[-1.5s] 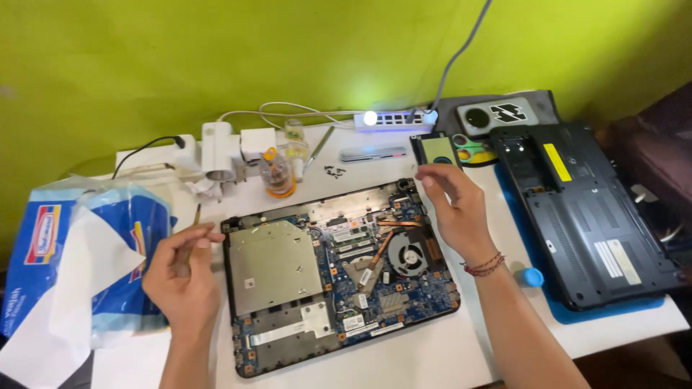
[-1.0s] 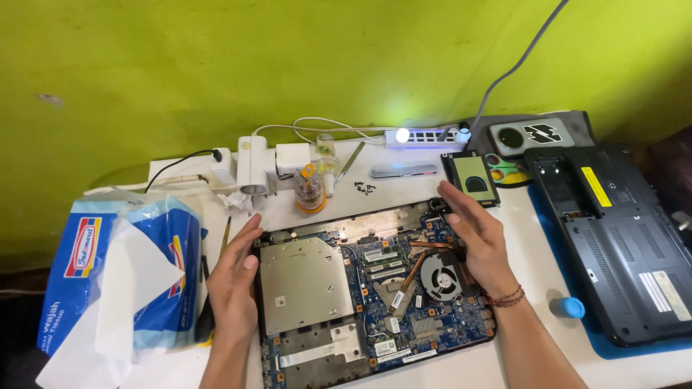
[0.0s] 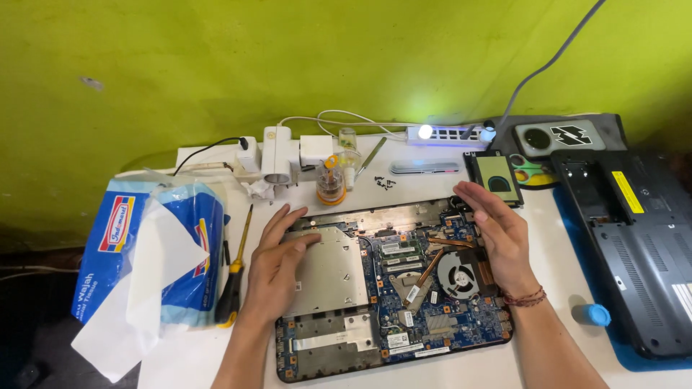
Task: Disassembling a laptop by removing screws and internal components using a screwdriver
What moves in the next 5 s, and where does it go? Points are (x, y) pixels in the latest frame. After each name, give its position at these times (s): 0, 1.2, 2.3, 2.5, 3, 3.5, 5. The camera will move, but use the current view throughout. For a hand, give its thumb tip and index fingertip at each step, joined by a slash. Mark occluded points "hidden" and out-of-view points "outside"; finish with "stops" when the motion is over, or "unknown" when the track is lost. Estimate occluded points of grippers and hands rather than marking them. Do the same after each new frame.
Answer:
left hand: (297, 244)/(320, 236) (310, 248)/(300, 248) (382, 191)/(375, 195) (378, 193)/(375, 193) (344, 201)/(348, 187) (272, 233)/(280, 218) (283, 247)/(287, 245)
right hand: (478, 212)/(469, 183) (476, 214)/(463, 186) (480, 213)/(466, 189) (481, 213)/(466, 189) (481, 211)/(465, 189) (485, 203)/(488, 208) (482, 219)/(487, 222)

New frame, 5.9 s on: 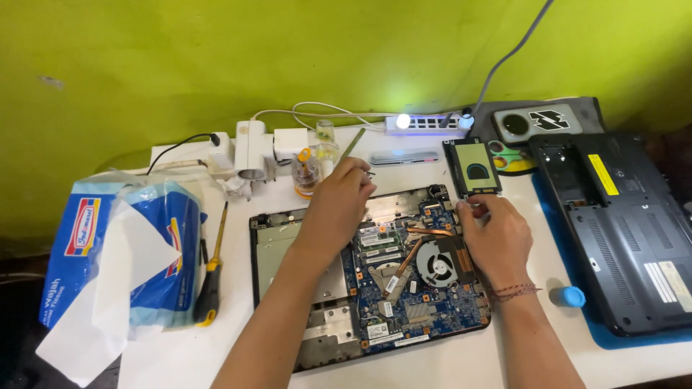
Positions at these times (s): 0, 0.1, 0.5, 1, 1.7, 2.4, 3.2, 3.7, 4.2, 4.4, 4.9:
thin precision screwdriver: hidden hidden hidden hidden hidden hidden (497, 265) (501, 240) (478, 221) (470, 222) (411, 256)
left hand: (376, 186)/(363, 190) (369, 184)/(361, 185) (355, 181)/(352, 185) (291, 214)/(297, 211) (257, 241)/(237, 203) (250, 238)/(227, 196) (269, 233)/(264, 212) (270, 234)/(266, 214) (272, 234)/(272, 224) (274, 236)/(270, 225) (343, 253)/(338, 238)
right hand: (459, 206)/(469, 204) (460, 207)/(470, 204) (462, 206)/(470, 206) (468, 217)/(473, 215) (461, 210)/(464, 228) (461, 211)/(464, 232) (487, 244)/(476, 226) (499, 222)/(498, 212) (484, 220)/(488, 191) (480, 219)/(483, 200) (404, 244)/(416, 228)

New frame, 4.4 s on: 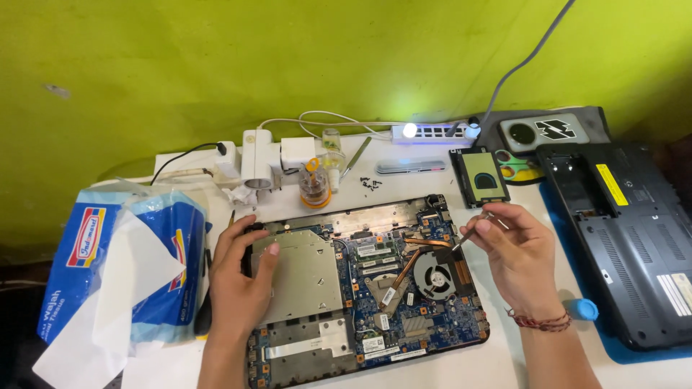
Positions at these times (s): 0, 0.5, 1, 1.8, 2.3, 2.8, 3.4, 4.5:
thin precision screwdriver: (470, 232) (408, 269) (384, 265) (374, 272) (365, 273) (361, 271) (364, 271) (380, 272)
left hand: (271, 246)/(268, 235) (338, 263)/(334, 249) (356, 271)/(358, 261) (360, 275)/(358, 260) (361, 275)/(358, 255) (351, 269)/(356, 255) (347, 263)/(351, 246) (381, 270)/(381, 270)
right hand: (480, 229)/(483, 210) (400, 255)/(412, 239) (381, 257)/(390, 248) (369, 272)/(382, 267) (367, 272)/(371, 269) (364, 277)/(365, 269) (368, 275)/(369, 269) (391, 271)/(376, 257)

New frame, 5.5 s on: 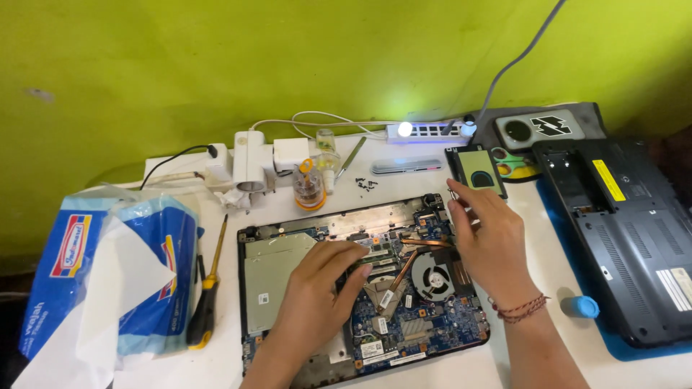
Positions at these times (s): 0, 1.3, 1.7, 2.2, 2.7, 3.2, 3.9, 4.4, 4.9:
yellow and black screwdriver: (209, 283) (208, 285) (215, 300) (264, 304) (448, 190) (381, 225) (377, 233) (380, 241) (386, 267)
thin precision screwdriver: (463, 210) (476, 252) stops
left hand: (365, 268)/(368, 252) (212, 332)/(222, 294) (222, 330)/(225, 321) (272, 348)/(263, 339) (364, 274)/(350, 255) (376, 318)/(358, 234) stops
right hand: (452, 205)/(449, 182) (282, 309)/(298, 300) (305, 302)/(321, 298) (288, 308)/(268, 291) (430, 194)/(462, 150) (367, 241)/(402, 181) (365, 244)/(393, 205) (366, 256)/(395, 224) (369, 273)/(399, 252)

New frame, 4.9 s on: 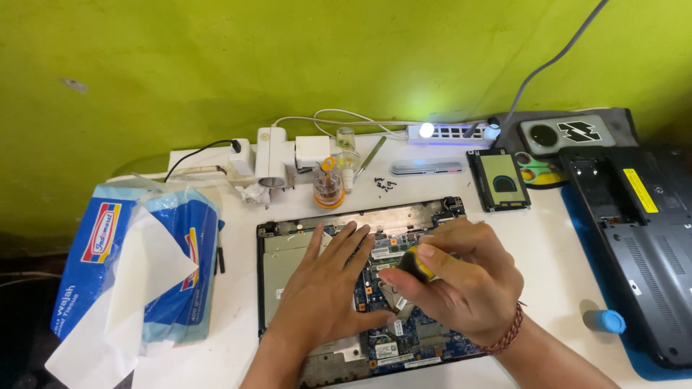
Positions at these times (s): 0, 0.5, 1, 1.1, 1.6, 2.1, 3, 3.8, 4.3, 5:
yellow and black screwdriver: (413, 267) (406, 250) (403, 244) (402, 246) (402, 246) (405, 248) (403, 241) (404, 237) (398, 245) (403, 242)
right hand: (393, 272)/(426, 253) (417, 258)/(415, 232) (412, 245)/(395, 218) (428, 229)/(398, 220) (405, 244)/(401, 229) (428, 239)/(400, 221) (422, 233)/(401, 206) (401, 244)/(404, 209) (415, 239)/(391, 218) (414, 247)/(395, 226)

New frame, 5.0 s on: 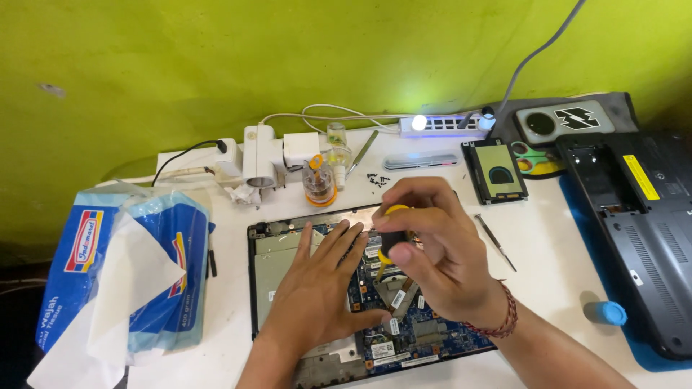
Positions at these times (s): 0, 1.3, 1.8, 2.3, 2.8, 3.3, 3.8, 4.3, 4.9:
right hand: (401, 248)/(382, 226) (384, 252)/(385, 219) (403, 247)/(388, 217) (388, 246)/(379, 222) (419, 257)/(376, 228) (374, 261)/(370, 229) (411, 253)/(376, 231) (396, 241)/(382, 207) (388, 253)/(371, 225)

